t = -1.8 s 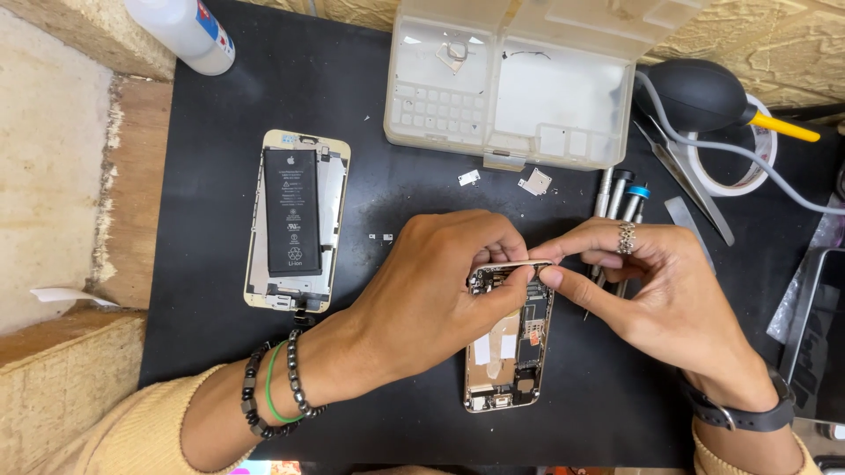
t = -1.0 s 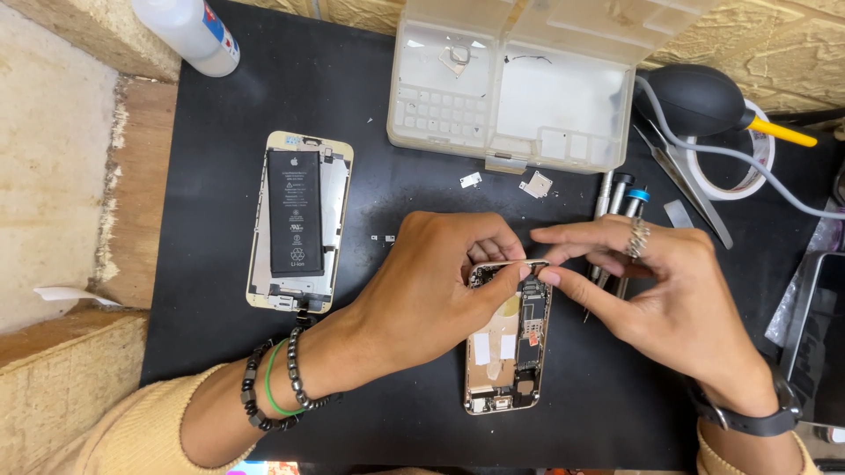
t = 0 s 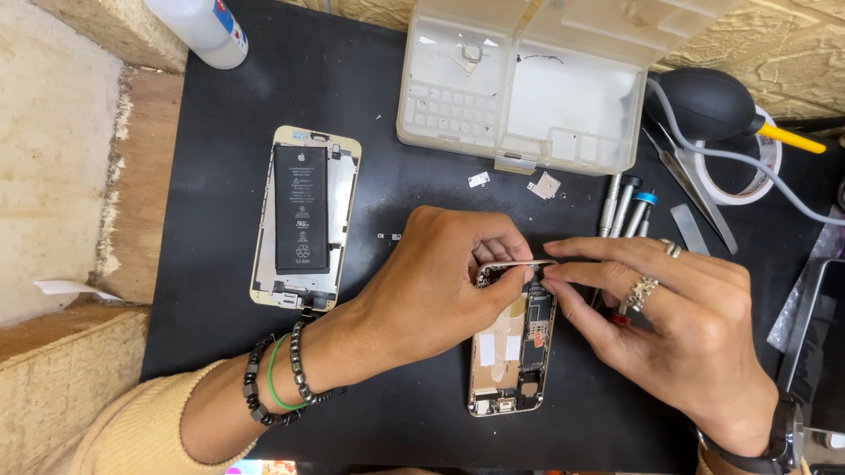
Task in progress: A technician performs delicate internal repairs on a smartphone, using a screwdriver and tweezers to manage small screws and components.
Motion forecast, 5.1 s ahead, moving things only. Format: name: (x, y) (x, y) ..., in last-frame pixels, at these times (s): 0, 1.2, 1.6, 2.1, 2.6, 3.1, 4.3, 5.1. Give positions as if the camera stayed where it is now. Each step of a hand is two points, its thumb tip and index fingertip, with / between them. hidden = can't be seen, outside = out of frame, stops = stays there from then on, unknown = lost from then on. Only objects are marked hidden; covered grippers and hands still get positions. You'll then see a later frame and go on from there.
right hand: (546, 279)/(558, 280) (556, 283)/(552, 272) (556, 272)/(554, 241) (549, 272)/(543, 273) (551, 283)/(541, 261) (550, 287)/(552, 282) (560, 281)/(560, 269) (547, 277)/(555, 269)

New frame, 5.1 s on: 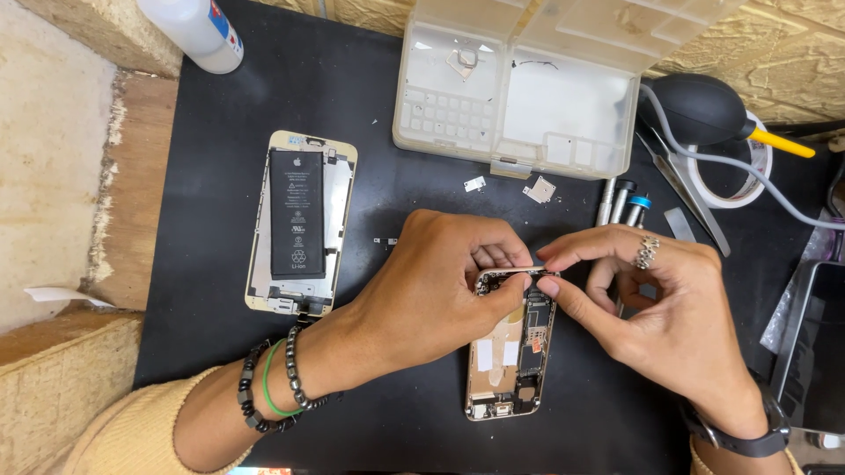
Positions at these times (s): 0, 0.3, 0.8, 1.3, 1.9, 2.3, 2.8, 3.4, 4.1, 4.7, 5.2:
left hand: (533, 272)/(527, 283) (548, 279)/(530, 283) (533, 276)/(526, 281) (529, 277)/(525, 283) (529, 276)/(524, 285) (529, 275)/(521, 281) (526, 277)/(521, 279) (529, 283)/(523, 281) (537, 280)/(530, 287) stops
right hand: (543, 280)/(551, 273) (547, 278)/(555, 282) (550, 280)/(554, 272) (547, 283)/(552, 266) (554, 282)/(549, 265) (551, 280)/(547, 255) (545, 282)/(545, 261) (552, 293)/(540, 268) (551, 289)/(544, 274) (548, 290)/(535, 272) (548, 288)/(542, 277)

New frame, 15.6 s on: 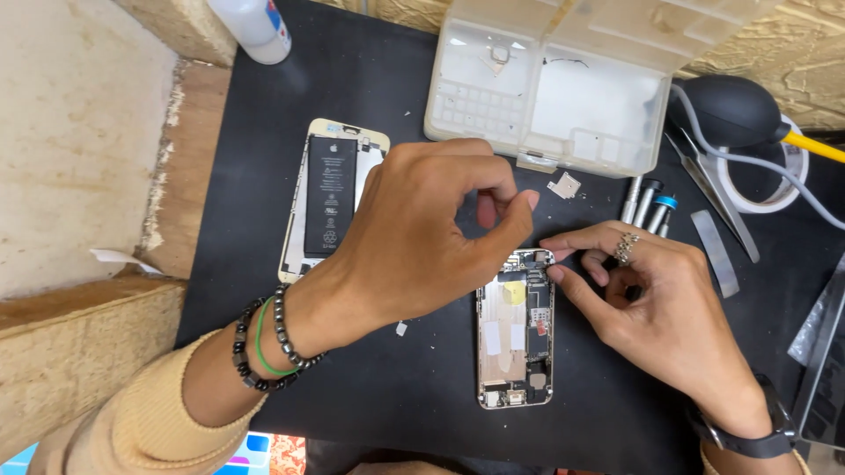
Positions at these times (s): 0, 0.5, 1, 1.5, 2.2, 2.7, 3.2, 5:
small silver metal bracket: (401, 329) (401, 329) (401, 329) hidden hidden hidden (524, 226) (518, 189)
left hand: (532, 199)/(492, 235) (530, 200)/(489, 240) (513, 178)/(476, 224) (503, 175)/(466, 219) (506, 173)/(460, 216) (570, 266)/(576, 258) (532, 236)/(545, 233) (520, 203)/(531, 196)
right hand: (552, 273)/(538, 256) (547, 263)/(539, 249) (436, 345)/(436, 318) (405, 332)/(398, 318) (482, 306)/(476, 291) (570, 251)/(617, 252) (660, 223)/(684, 204) unknown

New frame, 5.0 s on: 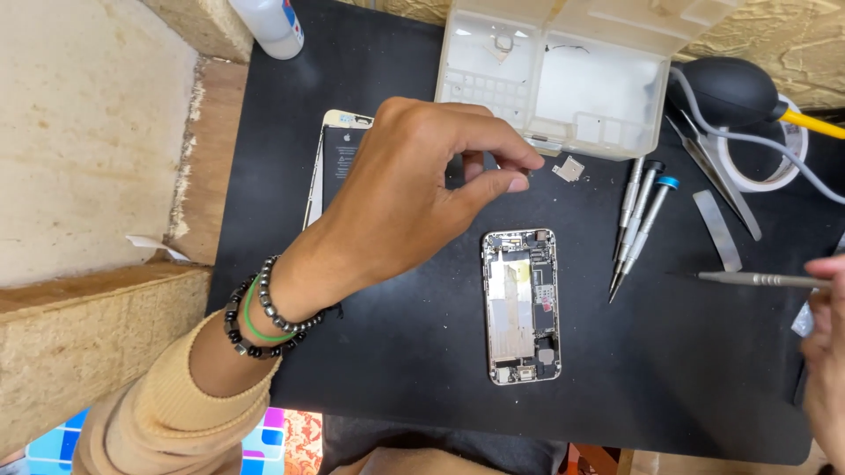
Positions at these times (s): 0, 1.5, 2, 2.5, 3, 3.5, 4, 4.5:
red-capped precision screwdriver: hidden (507, 314) (506, 305) (659, 269) (676, 220) (667, 211) (678, 209) (683, 213)
small silver metal bracket: (526, 170) (517, 189) (517, 190) hidden hidden hidden hidden hidden
left hand: (529, 181)/(539, 173) (511, 186)/(518, 188) (509, 187)/(516, 192) (487, 207)/(498, 222) (477, 221)/(498, 245) (460, 231)/(515, 238) (484, 217)/(528, 231) (530, 205)/(538, 230)

